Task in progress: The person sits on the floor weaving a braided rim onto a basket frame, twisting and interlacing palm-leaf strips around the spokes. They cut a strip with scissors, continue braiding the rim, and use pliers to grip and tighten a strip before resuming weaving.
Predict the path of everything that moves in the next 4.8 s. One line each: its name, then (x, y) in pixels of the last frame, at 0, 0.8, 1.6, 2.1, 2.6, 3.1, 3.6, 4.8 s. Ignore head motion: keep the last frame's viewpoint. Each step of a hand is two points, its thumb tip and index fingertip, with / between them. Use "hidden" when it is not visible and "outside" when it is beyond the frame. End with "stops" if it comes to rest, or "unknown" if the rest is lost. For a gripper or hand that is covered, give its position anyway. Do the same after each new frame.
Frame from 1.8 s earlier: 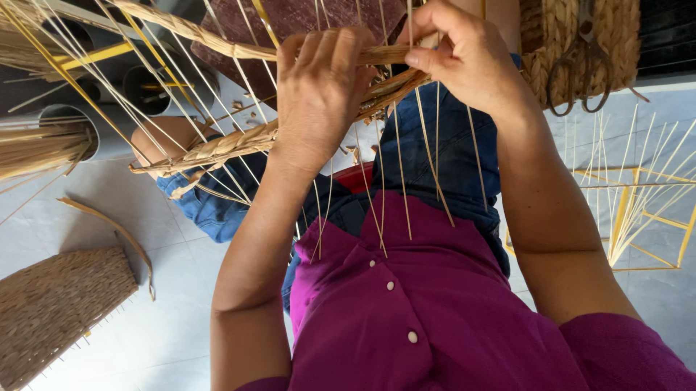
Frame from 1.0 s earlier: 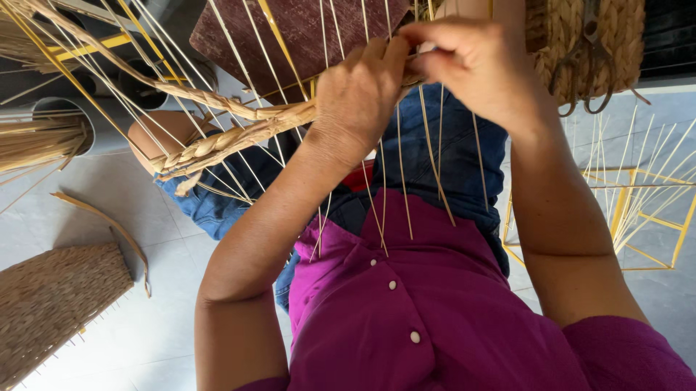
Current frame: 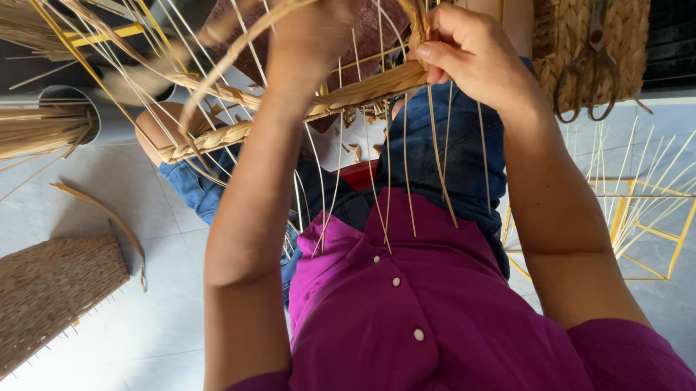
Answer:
yellow wire basket frame with spokes and braided rim: (326, 103) (369, 91) (305, 115) (323, 105) (318, 73) (332, 109) stops
dried palm-leaf strip: (207, 85) (237, 90) (231, 124) (258, 103) (248, 43) (169, 53) (351, 73) (316, 110)
right hand: (420, 44)/(418, 44) (411, 55)/(412, 40) (441, 19)/(436, 21) (397, 89)/(388, 70) (397, 68)/(405, 54) (414, 47)/(406, 33) (397, 63)/(389, 55) (382, 101)/(371, 68)

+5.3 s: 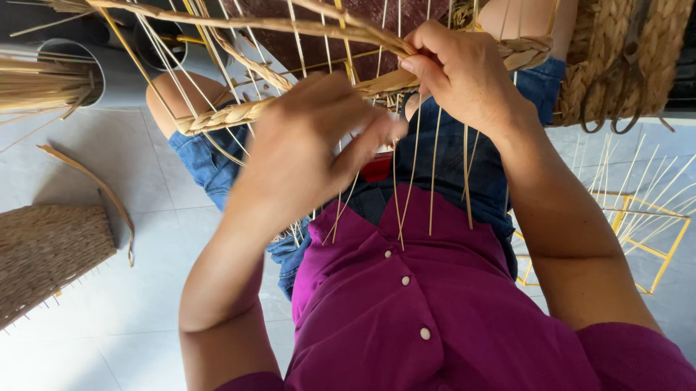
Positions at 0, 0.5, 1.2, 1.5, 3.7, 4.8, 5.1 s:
yellow wire basket frame with spokes and braided rim: (359, 87) (355, 89) (365, 86) (358, 87) (360, 83) (364, 74) (368, 67)
dried palm-leaf strip: (261, 24) (410, 19) (235, 89) (365, 94) (410, 26) (262, 158) (225, 141)
thin dried palm-leaf strip: (234, 56) (234, 56) (234, 56) (204, 50) (252, 229) (205, 110) (196, 104)
left hand: (396, 134)/(377, 127) outside (355, 58)/(351, 38) (350, 112)/(353, 91) outside/(355, 3) (367, 109)/(347, 81) (348, 70)/(345, 67)
right hand: (405, 58)/(411, 56) (419, 43)/(419, 43) (407, 54)/(405, 37) (401, 36)/(409, 33) (418, 36)/(409, 20) (383, 33)/(387, 23) (408, 19)/(403, 13)

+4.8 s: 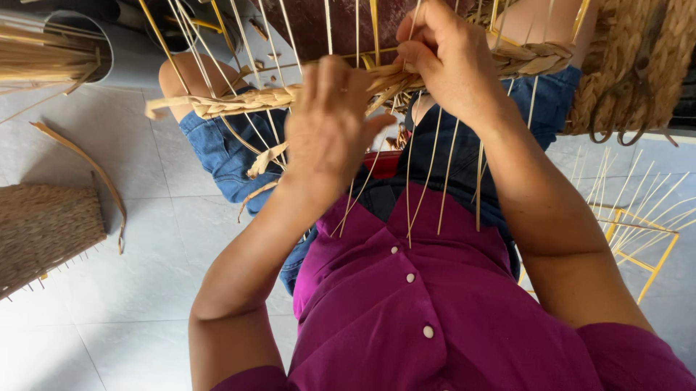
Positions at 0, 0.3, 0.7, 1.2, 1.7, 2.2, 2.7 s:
yellow wire basket frame with spokes and braided rim: (378, 78) (382, 72) (383, 77) (389, 69) (378, 75) (382, 67) (413, 100)
dried palm-leaf strip: (272, 154) (235, 134) (204, 32) outside (235, 136) (345, 140) (345, 140)
thin dried palm-leaf strip: (223, 102) (213, 96) (177, 96) (220, 102) (360, 4) (319, 30) (269, 101)
left hand: (379, 113)/(362, 84) (362, 73)/(360, 70) (374, 67)/(355, 49) (377, 10)/outside (367, 12)/outside (312, 99)/(309, 100) (232, 168)/(248, 175)
right hand: (399, 39)/(405, 29) (428, 27)/(424, 21) (390, 55)/(396, 48) (404, 28)/(418, 11) (391, 35)/(375, 37) (456, 19)/(446, 9) (491, 62)/(479, 59)

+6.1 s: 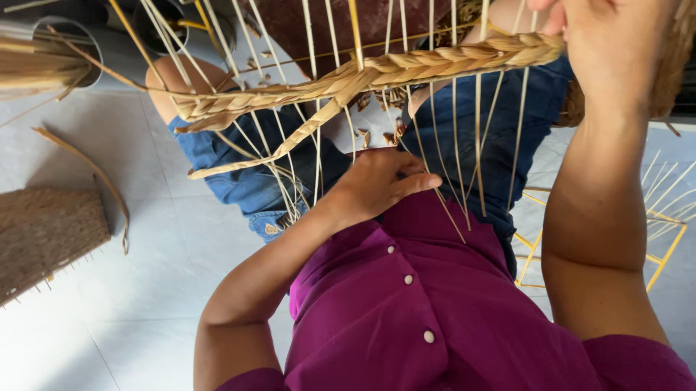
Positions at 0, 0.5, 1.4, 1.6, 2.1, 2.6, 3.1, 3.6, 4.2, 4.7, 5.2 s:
yellow wire basket frame with spokes and braided rim: hidden (362, 77) (341, 85) (346, 86) (335, 82) (349, 79) (325, 84) (329, 82) (321, 86) (320, 88) (362, 79)
dried palm-leaf strip: (288, 146) (223, 149) (350, 29) (358, 46) (140, 122) (150, 128) (245, 48) (140, 153) (159, 197) (159, 197) (51, 155)
thin dried palm-leaf strip: (141, 87) (137, 92) (134, 118) (134, 125) (157, 134) (205, 134) (295, 60) (322, 26) (181, 74) (152, 123) (131, 157)
left hand: (441, 176)/(426, 160) (322, 92)/(332, 66) (323, 2)/(331, 23) (255, 20)/(300, 46) (275, 72)/(263, 71) (301, 85)/(302, 84) (255, 127)/(230, 102) (295, 7)/(294, 32) (265, 84)/(260, 66) (294, 130)/(273, 76) (253, 93)/(242, 82)

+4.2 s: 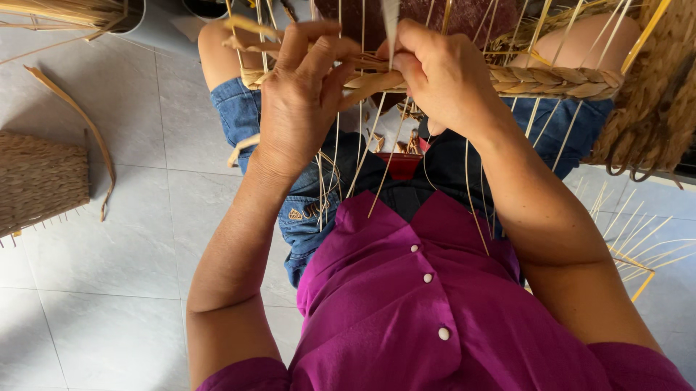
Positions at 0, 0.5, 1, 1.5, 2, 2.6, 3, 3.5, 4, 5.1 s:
yellow wire basket frame with spokes and braided rim: (389, 80) (394, 82) (432, 82) (429, 83) (424, 85) (390, 86) (440, 88) (453, 87) (456, 86) outside
dried palm-leaf strip: (248, 143) (248, 143) (165, 84) (390, 30) (339, 47) (206, 102) (182, 110) (199, 97) (234, 119) (234, 119)
thin dried palm-leaf strip: (266, 38) (230, 79) (195, 109) (231, 129) (231, 129) (231, 168) (329, 85) (340, 25) (280, 36) hidden
left hand: (345, 66)/(349, 47) (364, 116)/(365, 60) (343, 71)/(339, 58) (371, 0)/(369, 18) (346, 59)/(320, 25) (336, 103)/(328, 83) (318, 83)/(311, 84) (333, 43)/(333, 46) (321, 58)/(334, 65) (224, 85)/(217, 56)
right hand: (397, 55)/(388, 53) (392, 42)/(394, 32) (367, 75)/(372, 58) (390, 49)/(390, 32) (367, 61)/(364, 48) (380, 44)/(379, 22) (347, 92)/(336, 65) (354, 59)/(358, 50) (345, 53)/(349, 52) outside

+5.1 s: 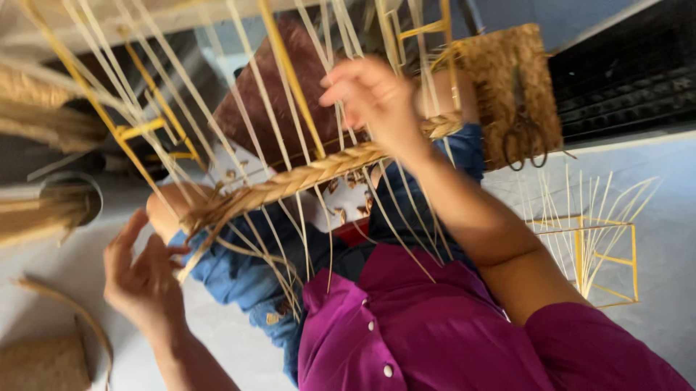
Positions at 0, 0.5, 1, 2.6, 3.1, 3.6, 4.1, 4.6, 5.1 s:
yellow wire basket frame with spokes and braided rim: (321, 168) (321, 168) (321, 168) (321, 168) (285, 186) (305, 176) (327, 169) (333, 167) (329, 163)
thin dried palm-leaf strip: hidden hidden hidden (95, 298) (95, 298) (95, 298) (117, 285) (134, 275) (148, 267)
long palm-leaf strip with dark tip: hidden hidden hidden hidden (74, 312) (118, 256) (142, 283) (156, 281) (168, 280)
left hand: (157, 236)/(145, 218) (173, 244)/(176, 233) (243, 221)/(239, 206) outside (217, 208)/(210, 197) (215, 227)/(194, 208) (215, 200)/(206, 192) (233, 201)/(224, 199) (233, 190)/(225, 193)

